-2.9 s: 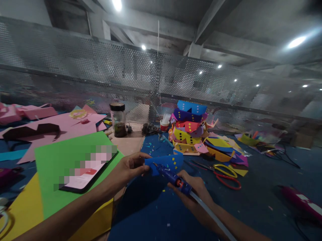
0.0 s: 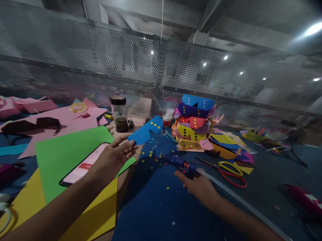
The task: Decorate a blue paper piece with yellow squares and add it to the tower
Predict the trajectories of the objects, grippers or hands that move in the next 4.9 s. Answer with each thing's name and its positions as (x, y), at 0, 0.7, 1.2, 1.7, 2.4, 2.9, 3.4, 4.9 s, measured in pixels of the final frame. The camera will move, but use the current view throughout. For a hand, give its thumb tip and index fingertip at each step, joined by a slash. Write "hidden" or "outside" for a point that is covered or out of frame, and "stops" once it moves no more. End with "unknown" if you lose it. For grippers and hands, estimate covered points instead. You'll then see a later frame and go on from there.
blue paper piece with yellow squares: (146, 131) (148, 134) (148, 135) (149, 135) (149, 136) (149, 136) (149, 135) (165, 153)
blue hot glue gun: (182, 165) (174, 163) (173, 163) (173, 163) (172, 162) (171, 162) (172, 162) (176, 176)
left hand: (135, 142)/(133, 137) (137, 144)/(135, 139) (136, 144)/(136, 139) (137, 144)/(135, 139) (137, 145)/(136, 140) (136, 145)/(135, 140) (137, 145)/(136, 140) (151, 159)/(152, 152)
right hand: (177, 171)/(179, 177) (172, 170)/(176, 174) (172, 170)/(175, 172) (171, 169)/(173, 170) (170, 169)/(175, 172) (170, 169)/(174, 169) (170, 168)/(174, 169) (181, 179)/(172, 172)

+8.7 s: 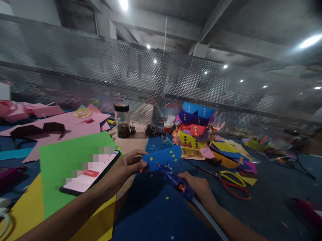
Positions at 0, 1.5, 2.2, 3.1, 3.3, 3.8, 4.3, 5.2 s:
blue paper piece with yellow squares: (163, 157) (164, 158) (164, 158) (164, 158) (164, 158) (164, 158) (163, 157) (150, 140)
left hand: (148, 164)/(149, 157) (148, 164)/(150, 158) (148, 164)/(149, 157) (148, 164)/(150, 158) (148, 165)/(150, 157) (149, 164)/(150, 158) (148, 163)/(149, 156) (137, 152)/(134, 146)
right hand: (181, 188)/(174, 180) (178, 187)/(176, 184) (179, 185)/(179, 183) (182, 187)/(179, 183) (183, 186)/(179, 183) (182, 186)/(179, 183) (176, 184)/(179, 183) (175, 183)/(178, 181)

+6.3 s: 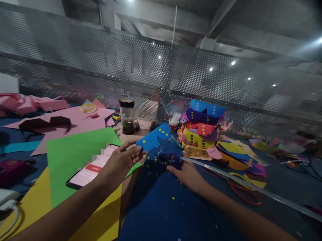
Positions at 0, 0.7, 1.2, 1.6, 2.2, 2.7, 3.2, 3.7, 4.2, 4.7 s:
blue paper piece with yellow squares: (154, 137) (154, 138) (154, 138) (154, 139) (164, 149) (168, 155) stops
blue hot glue gun: (171, 159) (169, 158) (169, 158) (175, 165) (188, 180) (187, 179) stops
left hand: (141, 148)/(141, 142) (142, 148)/(141, 142) (142, 148)/(141, 142) (143, 150)/(142, 143) (151, 157)/(150, 150) (154, 162)/(154, 154) stops

